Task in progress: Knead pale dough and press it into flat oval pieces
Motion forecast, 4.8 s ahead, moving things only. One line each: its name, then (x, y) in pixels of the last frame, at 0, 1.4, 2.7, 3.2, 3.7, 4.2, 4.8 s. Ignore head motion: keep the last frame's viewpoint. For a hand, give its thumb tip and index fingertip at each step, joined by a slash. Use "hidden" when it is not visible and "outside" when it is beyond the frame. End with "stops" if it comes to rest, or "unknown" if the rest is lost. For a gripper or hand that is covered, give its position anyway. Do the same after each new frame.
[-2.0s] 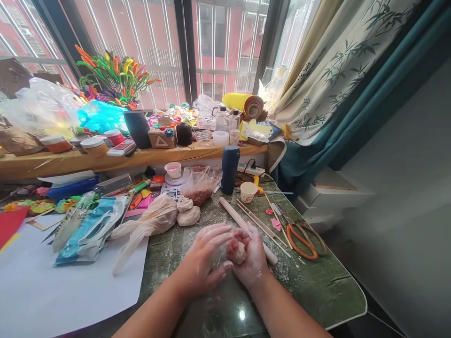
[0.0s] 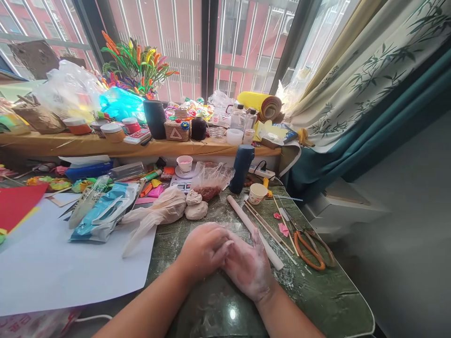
small pale dough ball: hidden (202, 223) (230, 247) (230, 238) (202, 227) (244, 253) (203, 236)
left hand: (232, 247)/(233, 245) (198, 213)/(205, 212) (231, 260)/(235, 231) (226, 242)/(231, 231) (206, 211)/(207, 230) (223, 244)/(227, 241) (200, 219)/(205, 223)
right hand: (248, 226)/(219, 229) (241, 189)/(246, 197) (242, 226)/(231, 235) (239, 217)/(226, 234) (245, 219)/(229, 218) (241, 225)/(239, 237) (212, 253)/(206, 236)

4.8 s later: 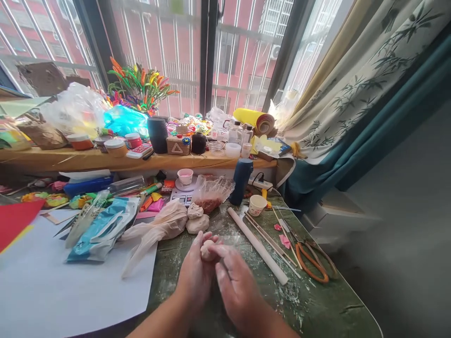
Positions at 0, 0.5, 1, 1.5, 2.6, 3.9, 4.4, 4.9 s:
small pale dough ball: (209, 251) (233, 260) (258, 270) (204, 257) (230, 253) (204, 247) (239, 264) (255, 269)
left hand: (205, 233)/(210, 237) (242, 270)/(237, 276) (208, 240)/(222, 237) (190, 226)/(206, 240) (221, 250)/(232, 232) (204, 220)/(209, 242) (241, 276)/(245, 258) (214, 239)/(219, 235)
right hand: (219, 268)/(212, 250) (236, 257)/(227, 259) (261, 233)/(263, 262) (236, 254)/(232, 242) (240, 243)/(230, 243) (236, 256)/(232, 257) (247, 248)/(238, 246) (258, 233)/(253, 252)

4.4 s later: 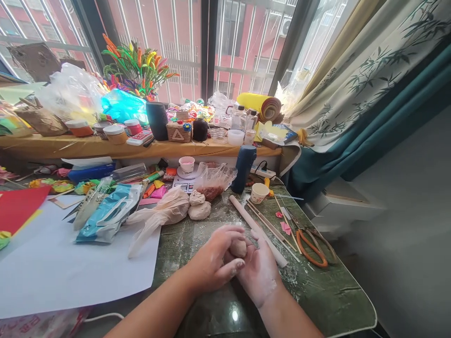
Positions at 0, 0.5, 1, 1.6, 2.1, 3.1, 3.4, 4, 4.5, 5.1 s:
small pale dough ball: (238, 248) (254, 252) (200, 231) (253, 252) (220, 233) (246, 253) (236, 248) (209, 237) (249, 251) (204, 235)
left hand: (240, 258)/(244, 243) (214, 224)/(218, 221) (194, 207)/(204, 227) (230, 247)/(236, 228) (226, 229)/(228, 228) (227, 236)/(232, 223) (239, 251)/(243, 237) (206, 218)/(214, 244) (215, 232)/(230, 228) (196, 211)/(215, 230)
right hand: (247, 233)/(238, 232) (258, 219)/(252, 237) (234, 235)/(229, 234) (264, 222)/(255, 237) (242, 222)/(224, 222) (255, 221)/(244, 245) (252, 220)/(236, 228) (229, 236)/(220, 239) (261, 218)/(249, 240) (238, 223)/(219, 226)

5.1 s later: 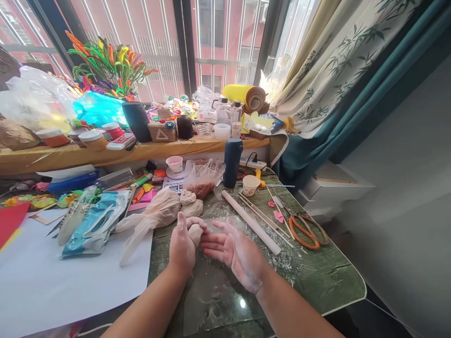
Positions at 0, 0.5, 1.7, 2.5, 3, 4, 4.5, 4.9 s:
small pale dough ball: (195, 235) hidden (194, 244) (196, 235) (196, 235) (236, 244) (239, 242) (240, 242)
left hand: (183, 212)/(205, 228) (235, 256)/(235, 250) (190, 211)/(199, 236) (192, 213)/(197, 220) (191, 212)/(196, 220) (196, 219)/(206, 221) (198, 213)/(202, 226) (217, 226)/(212, 237)
right hand: (226, 218)/(210, 223) (236, 220)/(221, 225) (240, 184)/(245, 186) (247, 177)/(249, 181) (248, 181)/(244, 184) (230, 215)/(233, 234) (223, 224)/(203, 229) (230, 223)/(217, 229)

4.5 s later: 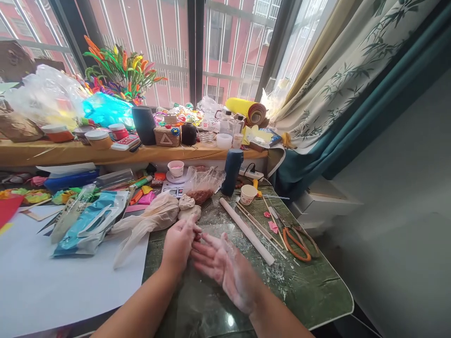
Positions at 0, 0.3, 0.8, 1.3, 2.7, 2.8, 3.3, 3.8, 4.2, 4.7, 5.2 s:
small pale dough ball: (236, 250) (237, 250) (240, 249) (203, 240) hidden hidden hidden (242, 254) (219, 241) (197, 227) (197, 228)
left hand: (198, 219)/(200, 232) (216, 232)/(210, 244) (206, 231)/(214, 218) unknown
right hand: (223, 230)/(202, 235) (228, 231)/(215, 236) (249, 220)/(241, 237) (202, 258)/(211, 228) (234, 221)/(220, 224) (230, 224)/(213, 226) (221, 241)/(214, 243) (249, 221)/(237, 234) (241, 222)/(217, 223) (201, 313)/(195, 265) (210, 323)/(202, 269)

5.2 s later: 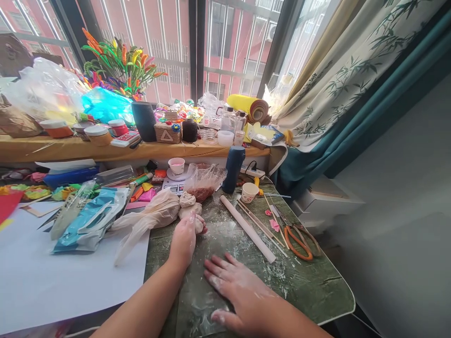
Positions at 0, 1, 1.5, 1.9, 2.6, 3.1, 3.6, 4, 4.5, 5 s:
small pale dough ball: (198, 224) (240, 247) (217, 227) (225, 234) (235, 243) (242, 244) (217, 230) (195, 242) (194, 226) (200, 226)
left hand: (198, 211)/(203, 223) (211, 227)/(215, 217) (216, 231)/(219, 222) (190, 211)/(190, 235) (189, 216)/(216, 211) (182, 211)/(202, 209) (204, 216)/(212, 218) (192, 212)/(194, 236) (185, 212)/(190, 215) (197, 217)/(197, 212)
right hand: (211, 320)/(203, 266) (240, 221)/(240, 239) (241, 222)/(223, 221) (239, 220)/(219, 222) (244, 222)/(233, 223) (239, 217)/(245, 237) (223, 231)/(221, 221) (240, 197)/(240, 191) (240, 196)/(241, 191) (232, 189)/(230, 201)

